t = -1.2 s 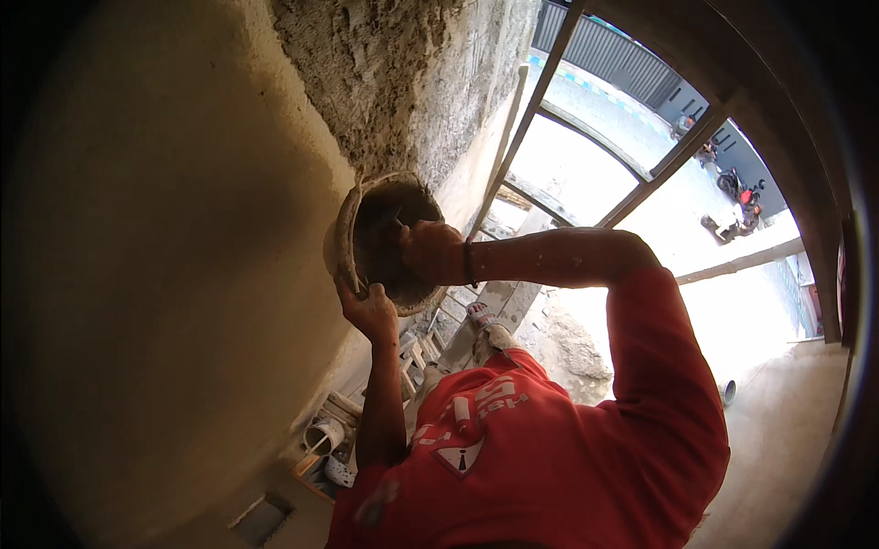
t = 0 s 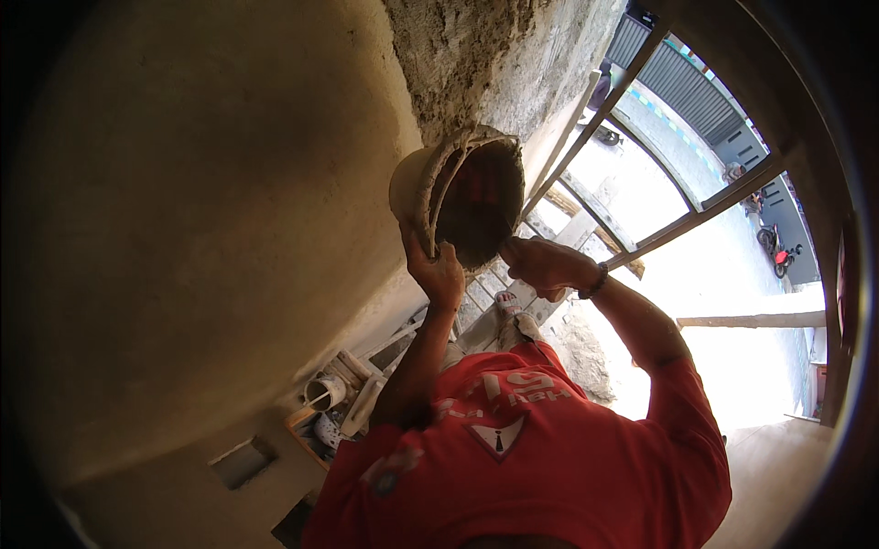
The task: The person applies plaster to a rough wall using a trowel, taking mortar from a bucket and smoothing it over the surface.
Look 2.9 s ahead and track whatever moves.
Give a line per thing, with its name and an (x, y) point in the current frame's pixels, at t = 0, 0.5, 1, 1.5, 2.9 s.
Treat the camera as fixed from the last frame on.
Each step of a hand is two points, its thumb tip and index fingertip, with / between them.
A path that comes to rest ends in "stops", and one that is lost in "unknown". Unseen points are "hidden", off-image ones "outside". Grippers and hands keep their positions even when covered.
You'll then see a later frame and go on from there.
mortar bucket: (457, 196) (461, 197) (472, 210) (465, 199) (378, 271)
plastering trowel: (492, 231) (487, 203) (497, 219) (479, 232) outside
left hand: (441, 248)/(408, 217) (434, 239)/(414, 203) (436, 240)/(424, 198) (420, 238)/(402, 193) (361, 311)/(345, 301)
right hand: (518, 272)/(516, 265) (510, 219)/(513, 213) (511, 233)/(527, 238) (492, 238)/(479, 250) outside

